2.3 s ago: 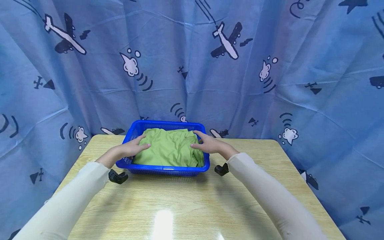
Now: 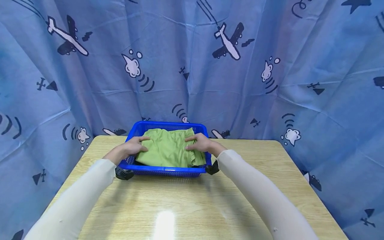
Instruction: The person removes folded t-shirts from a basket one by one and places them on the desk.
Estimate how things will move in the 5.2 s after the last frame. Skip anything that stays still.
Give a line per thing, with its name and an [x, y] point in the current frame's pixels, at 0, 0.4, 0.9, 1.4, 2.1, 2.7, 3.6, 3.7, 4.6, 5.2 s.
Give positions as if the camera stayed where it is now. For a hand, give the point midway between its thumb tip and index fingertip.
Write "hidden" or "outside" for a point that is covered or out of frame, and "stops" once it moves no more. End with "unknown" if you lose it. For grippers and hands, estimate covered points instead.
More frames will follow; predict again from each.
light green folded t-shirt: [169, 148] [170, 145] [171, 141] [168, 148] [165, 148] [164, 148] [170, 141] [170, 140] [183, 131] [196, 131]
left hand: [156, 144] [154, 138] [154, 134] [153, 138] [153, 139] [154, 140] [152, 135] [153, 134] [163, 125] [176, 124]
right hand: [191, 144] [196, 139] [197, 132] [191, 145] [181, 141] [180, 143] [196, 132] [197, 131] [212, 122] [223, 122]

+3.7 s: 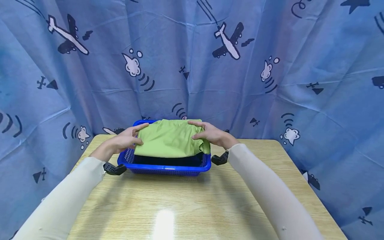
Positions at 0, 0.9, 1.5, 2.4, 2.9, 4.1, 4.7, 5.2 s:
light green folded t-shirt: [170, 139] [183, 131] [196, 130] [214, 131] [224, 132] [241, 135] [241, 140] [239, 143]
left hand: [153, 133] [163, 124] [176, 123] [194, 125] [204, 126] [225, 131] [228, 135] [227, 138]
right hand: [197, 130] [212, 121] [223, 122] [239, 124] [247, 125] [263, 128] [262, 133] [258, 138]

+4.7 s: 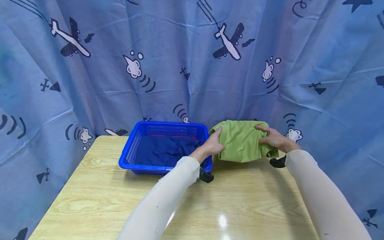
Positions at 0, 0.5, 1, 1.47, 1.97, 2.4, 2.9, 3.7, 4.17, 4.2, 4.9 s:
light green folded t-shirt: [242, 141] [240, 144] [239, 143] [237, 143] [238, 145] [238, 149] [231, 150] stops
left hand: [228, 136] [228, 138] [228, 138] [228, 140] [228, 137] [230, 136] [232, 138] [210, 139] [193, 135] [192, 135] [166, 133]
right hand: [263, 133] [259, 138] [258, 137] [258, 137] [256, 139] [259, 143] [250, 136] [232, 134] [221, 135] [220, 135] [204, 138]

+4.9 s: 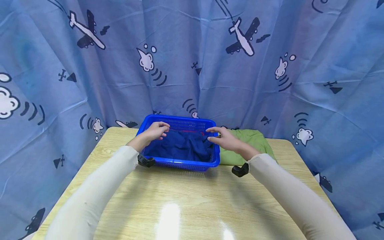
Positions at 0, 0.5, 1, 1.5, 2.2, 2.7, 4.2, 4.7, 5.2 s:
left hand: [176, 127] [167, 133] [163, 135] [162, 137] [160, 140] [161, 144] [164, 139] [165, 139] [165, 143]
right hand: [213, 134] [204, 136] [203, 136] [201, 133] [198, 136] [198, 145] [197, 148] [200, 146] [202, 140]

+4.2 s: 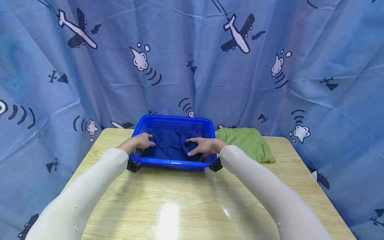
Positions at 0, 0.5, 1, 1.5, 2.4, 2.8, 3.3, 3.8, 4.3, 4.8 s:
navy blue folded t-shirt: [171, 145] [172, 145] [172, 144] [173, 139] [174, 133] [176, 129] [181, 125] [189, 119] [203, 116] [221, 117]
left hand: [160, 139] [161, 140] [161, 143] [159, 137] [160, 126] [161, 122] [166, 117] [172, 109] [184, 103] [199, 103]
right hand: [193, 148] [197, 146] [198, 139] [204, 132] [207, 123] [209, 119] [216, 113] [226, 105] [240, 100] [256, 101]

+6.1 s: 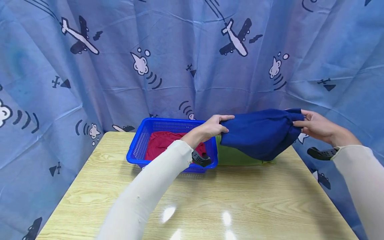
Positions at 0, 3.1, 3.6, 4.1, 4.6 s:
navy blue folded t-shirt: [262, 133] [285, 180] stops
left hand: [238, 124] [270, 181] [265, 178] [255, 171] [251, 168]

